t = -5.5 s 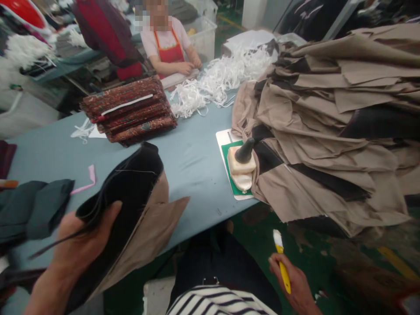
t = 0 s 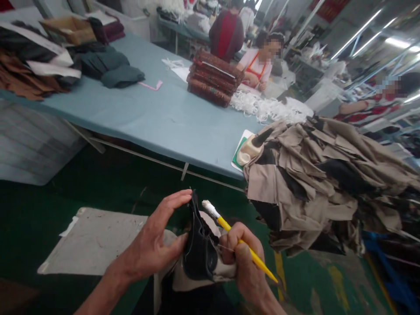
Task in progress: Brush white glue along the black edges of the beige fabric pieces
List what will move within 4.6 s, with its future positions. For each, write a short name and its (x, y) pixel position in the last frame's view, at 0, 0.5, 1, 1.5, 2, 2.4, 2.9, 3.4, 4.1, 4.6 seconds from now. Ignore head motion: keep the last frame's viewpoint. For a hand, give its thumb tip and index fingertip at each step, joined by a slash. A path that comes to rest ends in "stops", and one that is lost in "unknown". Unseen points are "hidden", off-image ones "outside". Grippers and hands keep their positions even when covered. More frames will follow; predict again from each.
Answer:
yellow-handled brush: hidden (271, 194) (279, 174) (286, 155) (286, 156) (318, 167) (303, 157) (295, 155) (291, 152) (285, 151)
beige fabric piece with black edge: (202, 249) (243, 199) (255, 193) (248, 153) (259, 147) (280, 149) (275, 146) (273, 146) (276, 146) (267, 146)
left hand: (184, 229)/(189, 201) (213, 194)/(218, 197) (229, 192)/(237, 191) (230, 162)/(235, 154) (257, 150)/(247, 155) (282, 140)/(276, 153) (271, 144)/(271, 152) (273, 145)/(277, 150) (279, 136)/(278, 142) (267, 134)/(269, 140)

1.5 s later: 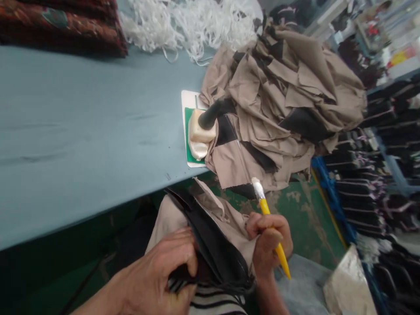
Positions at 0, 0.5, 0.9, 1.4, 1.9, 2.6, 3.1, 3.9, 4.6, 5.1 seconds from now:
yellow-handled brush: (270, 226) (267, 213) (327, 253) (308, 260) (279, 206) (272, 203) (267, 219) (237, 258) (237, 235) (250, 243)
beige fabric piece with black edge: (210, 241) (223, 216) (268, 259) (254, 245) (245, 210) (253, 229) (240, 254) (198, 265) (204, 246) (225, 242)
left hand: (188, 281)/(189, 280) (224, 242)/(211, 260) (269, 250)/(256, 239) (245, 240)/(244, 220) (244, 210)/(250, 202) (257, 222)/(252, 210) (235, 256)/(238, 228) (187, 276)/(191, 280) (198, 264)/(207, 256) (233, 262)/(220, 264)
right hand: (273, 228)/(260, 230) (258, 203)/(250, 209) (313, 245)/(299, 242) (271, 265)/(285, 265) (250, 205)/(263, 210) (254, 203)/(260, 206) (248, 218)/(252, 222) (203, 285)/(213, 295) (205, 256)/(216, 261) (221, 264)/(234, 264)

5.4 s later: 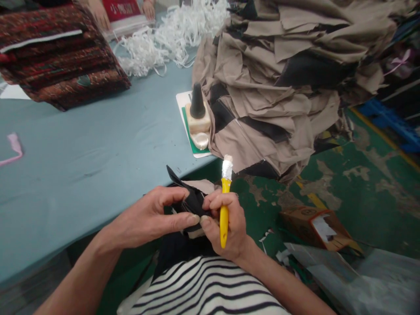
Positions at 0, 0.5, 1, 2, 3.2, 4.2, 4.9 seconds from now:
yellow-handled brush: (225, 200) (222, 200) (227, 199) (187, 177) (102, 159) (191, 229) (200, 231)
beige fabric piece with black edge: (196, 203) (195, 207) (195, 206) (137, 198) (87, 186) (168, 191) (175, 187)
left hand: (201, 220)/(196, 221) (201, 218)/(201, 220) (194, 209)/(203, 210) (116, 198)/(140, 192) (51, 163)/(97, 156) (159, 212)/(161, 225) (164, 205)/(166, 222)
right hand: (200, 217)/(209, 211) (200, 216)/(207, 208) (197, 218)/(209, 207) (209, 172)/(186, 171) (107, 124)/(136, 159) (172, 248)/(171, 240) (184, 240)/(183, 237)

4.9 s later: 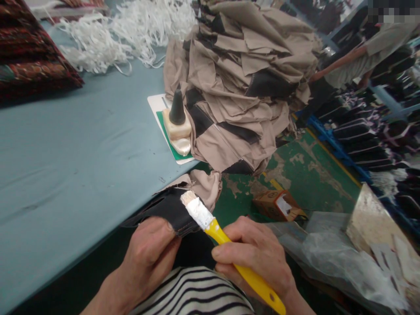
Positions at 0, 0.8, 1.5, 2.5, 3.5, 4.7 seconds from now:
yellow-handled brush: (226, 245) (214, 252) (235, 251) (212, 196) (216, 190) (197, 203)
beige fabric piece with black edge: (180, 206) (190, 195) (190, 190) (182, 192) (175, 203) (171, 206)
left hand: (173, 227)/(181, 245) (176, 222)/(185, 236) (178, 219)/(186, 229) (173, 224)/(179, 237) (167, 236)/(179, 242) (167, 239)/(175, 252)
right hand: (215, 259)/(212, 256) (217, 276)/(209, 286) (262, 305)/(236, 284) (225, 168)/(216, 192) (214, 169)/(214, 194) (200, 174)/(203, 203)

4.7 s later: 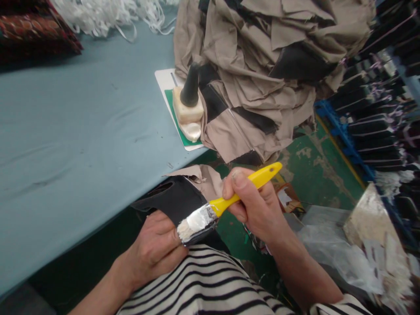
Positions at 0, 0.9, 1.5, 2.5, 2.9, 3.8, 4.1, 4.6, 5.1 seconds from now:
yellow-handled brush: (228, 200) (235, 185) (238, 168) (250, 155) (233, 157) hidden hidden hidden hidden
beige fabric piece with black edge: (187, 196) (190, 196) (188, 194) (185, 190) (184, 188) hidden hidden hidden (150, 290)
left hand: (184, 230)/(193, 244) (188, 234)/(198, 240) (182, 228)/(195, 234) (172, 184)/(180, 183) (173, 169)/(179, 150) unknown
right hand: (237, 168)/(230, 199) (218, 163)/(230, 192) (212, 151)/(234, 188) (281, 110)/(252, 151) (289, 117)/(235, 153) unknown

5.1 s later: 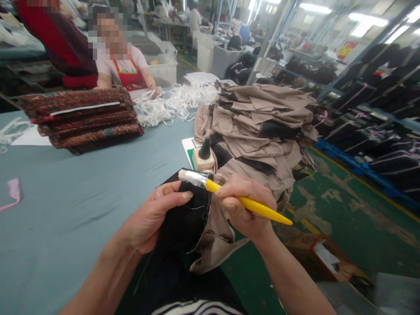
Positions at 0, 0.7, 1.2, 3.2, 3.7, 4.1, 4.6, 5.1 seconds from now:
yellow-handled brush: (230, 195) (224, 211) (241, 212) (406, 212) (418, 290) outside outside (379, 293)
beige fabric piece with black edge: (198, 223) (195, 225) (203, 222) (261, 194) (327, 298) outside (327, 295) (337, 295)
left hand: (200, 198)/(206, 190) (199, 200)/(203, 194) (205, 201)/(206, 196) (190, 248)/(206, 234) (241, 308)/(256, 300) (352, 296)/(332, 303) (323, 254)/(318, 257) unknown
right hand: (220, 200)/(215, 203) (211, 216)/(209, 218) (223, 213)/(218, 214) (341, 149)/(361, 182) unknown

